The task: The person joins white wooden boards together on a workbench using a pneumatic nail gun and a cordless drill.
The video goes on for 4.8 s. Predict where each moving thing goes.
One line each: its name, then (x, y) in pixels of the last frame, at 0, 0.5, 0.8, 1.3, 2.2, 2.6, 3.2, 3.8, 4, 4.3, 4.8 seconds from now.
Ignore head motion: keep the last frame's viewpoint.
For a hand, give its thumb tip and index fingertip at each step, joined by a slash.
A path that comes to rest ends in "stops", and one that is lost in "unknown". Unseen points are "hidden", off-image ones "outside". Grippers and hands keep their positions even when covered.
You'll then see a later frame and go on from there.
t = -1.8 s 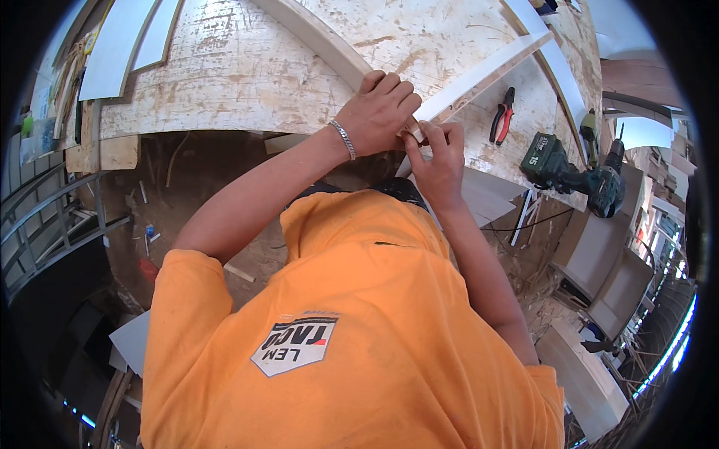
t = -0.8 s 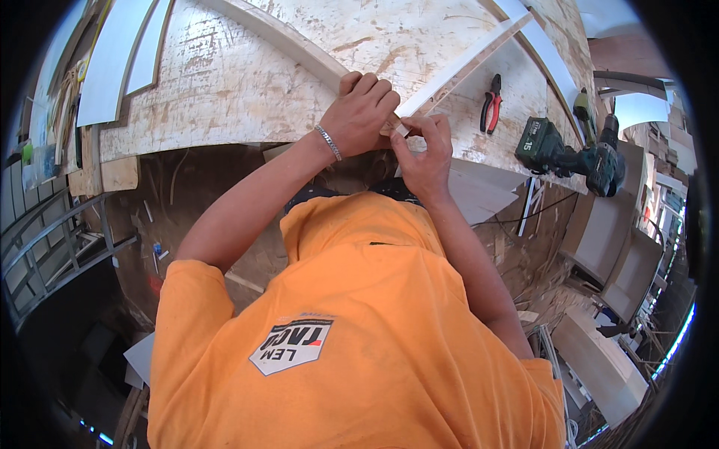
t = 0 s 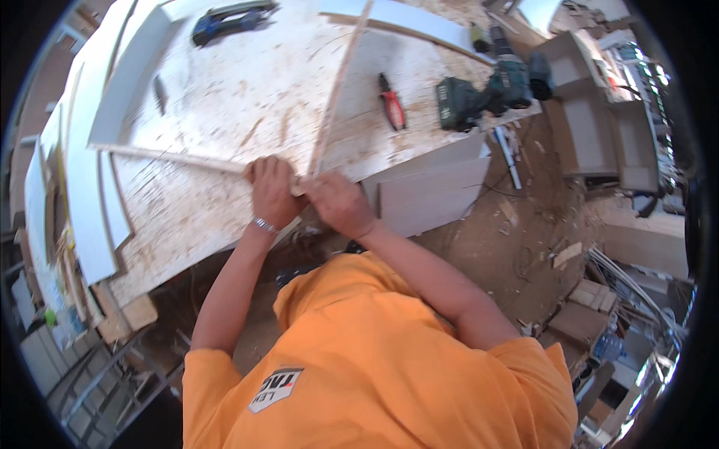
olive green pneumatic nail gun: (480, 38) (480, 38) (480, 38) (480, 38) (480, 38) (480, 38) (486, 45) (580, 139) (554, 207) (490, 240) (384, 215)
small wood strip scrap: (299, 186) (319, 187) (317, 187) (318, 187) hidden hidden hidden hidden hidden hidden hidden
left hand: (306, 186)/(292, 173) (315, 186)/(295, 169) (309, 183)/(296, 168) (310, 183)/(297, 167) (318, 184)/(298, 171) (311, 187)/(292, 178) (288, 212)/(271, 190) (299, 204)/(278, 182) (301, 201)/(281, 182) (315, 191)/(289, 166) (308, 187)/(293, 166)
right hand: (315, 196)/(307, 184) (314, 188)/(313, 179) (313, 188)/(312, 181) (314, 187)/(315, 181) (356, 198)/(353, 187) (550, 148)/(555, 147) (500, 71)/(499, 53) (572, 151)/(582, 153) (541, 219)/(543, 219) (475, 258)/(476, 257) (386, 227)/(392, 232)

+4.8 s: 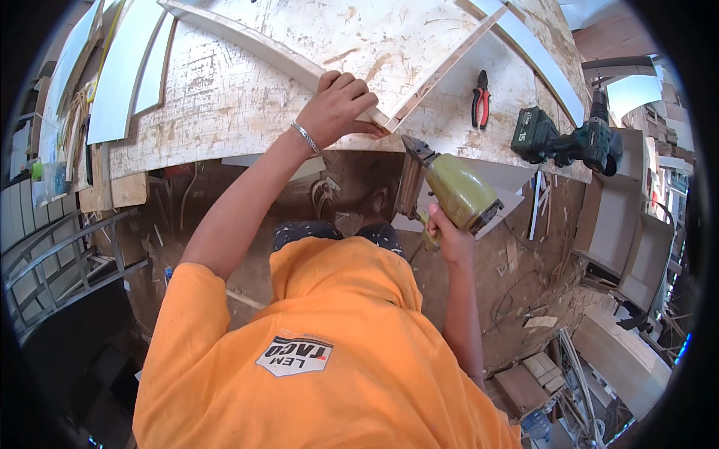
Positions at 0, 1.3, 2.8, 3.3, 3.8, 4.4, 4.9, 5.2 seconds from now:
olive green pneumatic nail gun: (452, 191) (433, 181) hidden (431, 183) (429, 183) (424, 182) (442, 195) (433, 191)
left hand: (376, 132)/(372, 104) (363, 124)/(365, 102) (362, 124)/(364, 103) (363, 126)/(364, 105) (375, 142)/(380, 84) (375, 112)/(373, 70) (288, 14)/outside (354, 112)/(376, 77)
right hand: (433, 205)/(435, 214) (417, 197)/(399, 182) unknown

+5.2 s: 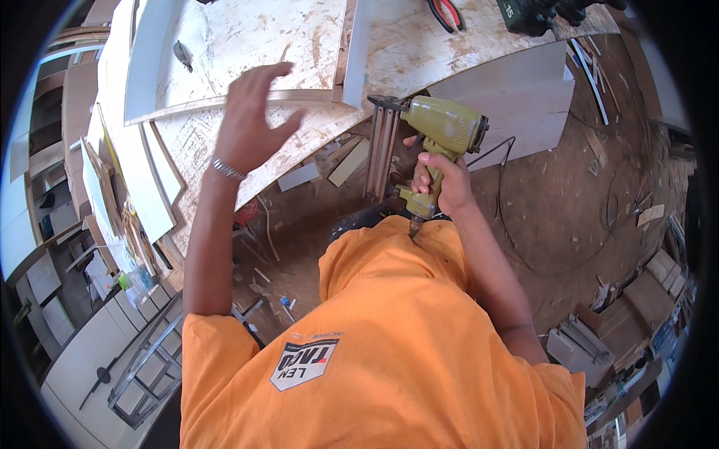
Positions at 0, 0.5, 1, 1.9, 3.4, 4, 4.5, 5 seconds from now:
olive green pneumatic nail gun: (437, 130) (426, 126) (418, 130) (417, 128) (414, 127) (434, 131) (438, 120) (421, 85)
left hand: (301, 110)/(291, 68) (339, 105)/(314, 89) (340, 109)/(310, 91) (340, 107)/(311, 93) (326, 104)/(305, 80) (251, 83)/(256, 75) (400, 208)/(415, 192) (409, 212)/(416, 177)
right hand: (424, 155)/(408, 143) (418, 147)/(401, 140) (411, 146)/(394, 145) (409, 147)/(400, 151) (402, 151)/(398, 155) (423, 153)/(406, 144) (427, 160)/(400, 146) (416, 128)/(385, 117)

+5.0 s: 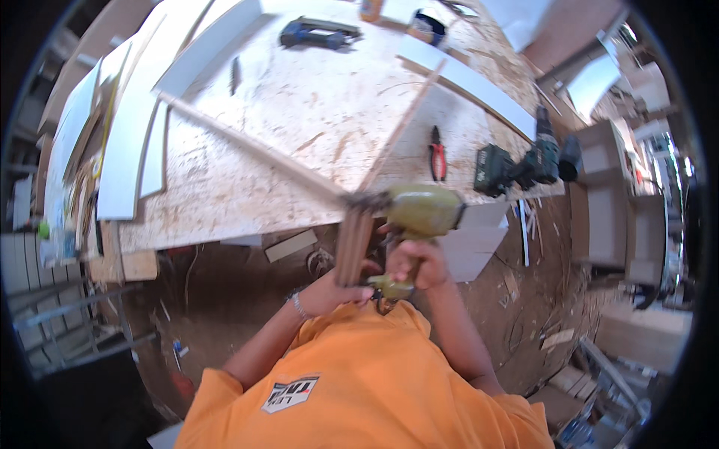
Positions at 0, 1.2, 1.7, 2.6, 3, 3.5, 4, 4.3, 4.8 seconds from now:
olive green pneumatic nail gun: (413, 217) (444, 197) (419, 204) (418, 200) stops
left hand: (374, 297)/(380, 275) (386, 218)/(398, 237) (382, 234)/(402, 241) (381, 232)/(401, 241) stops
right hand: (405, 243)/(381, 228) (432, 218)/(415, 215) (403, 228)/(403, 228) (401, 224)/(405, 230) (402, 223)/(406, 229) (402, 221)/(405, 228) (401, 219)/(406, 225) (401, 221)/(401, 220) (399, 220)/(403, 226)

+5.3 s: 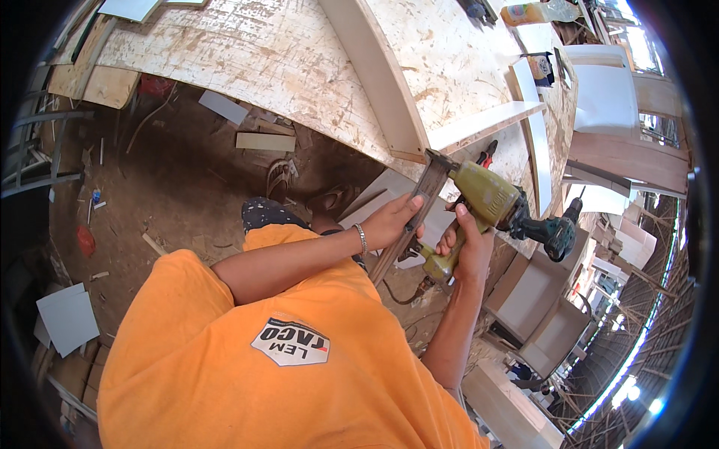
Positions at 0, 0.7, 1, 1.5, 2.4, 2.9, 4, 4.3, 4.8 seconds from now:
olive green pneumatic nail gun: (480, 198) (479, 197) (480, 198) (480, 197) (491, 212) (513, 237) (517, 270) (525, 258) (568, 280)
left hand: (419, 197)/(423, 214) (420, 197)/(424, 214) (419, 197)/(424, 214) (419, 196)/(422, 215) (428, 202)/(430, 220) (458, 200)/(442, 223) (376, 143)/(377, 155) (393, 161)/(410, 169) (461, 188)/(466, 193)

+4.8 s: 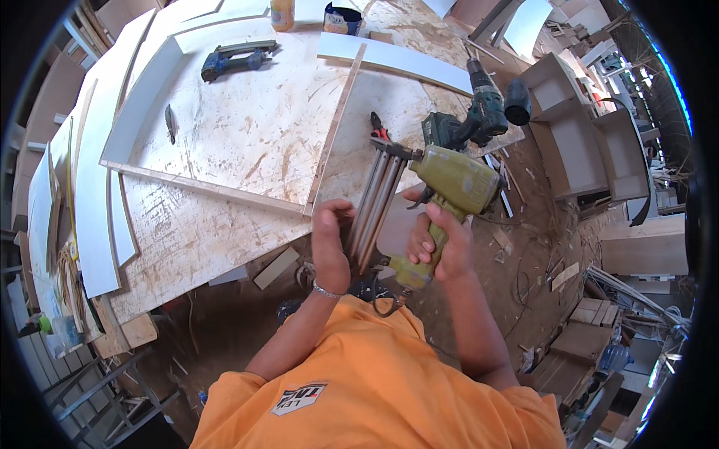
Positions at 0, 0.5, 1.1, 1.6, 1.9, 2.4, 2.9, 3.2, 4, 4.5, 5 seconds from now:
olive green pneumatic nail gun: (447, 185) (487, 205) (518, 116) (479, 101) stops
teal cordless drill: (474, 118) (474, 118) (474, 118) (474, 118) (474, 118) (474, 118) (474, 117) (471, 119) (479, 123) (439, 236) (413, 275)
small dark screw: hidden hidden hidden hidden hidden hidden hidden hidden hidden (350, 187) (329, 232)
left hand: (325, 214)/(345, 205) (298, 232)/(292, 205) (278, 232)/(279, 224) (270, 189)/(274, 178) (345, 20)/(341, 18) (335, 34)/(332, 34) (352, 25)/(350, 24) (350, 22)/(350, 20) (285, 56)/(284, 68) (335, 191)/(343, 187) (323, 223)/(328, 228)
right hand: (432, 207)/(409, 197) (468, 227)/(473, 227) (508, 136)/(513, 123) (487, 123)/(488, 110) (506, 183)/(512, 180) (467, 233)/(472, 224) (462, 142)/(466, 136) (461, 140)/(457, 143) (466, 129)/(464, 123) (438, 253)/(438, 254) (406, 294)/(392, 284)

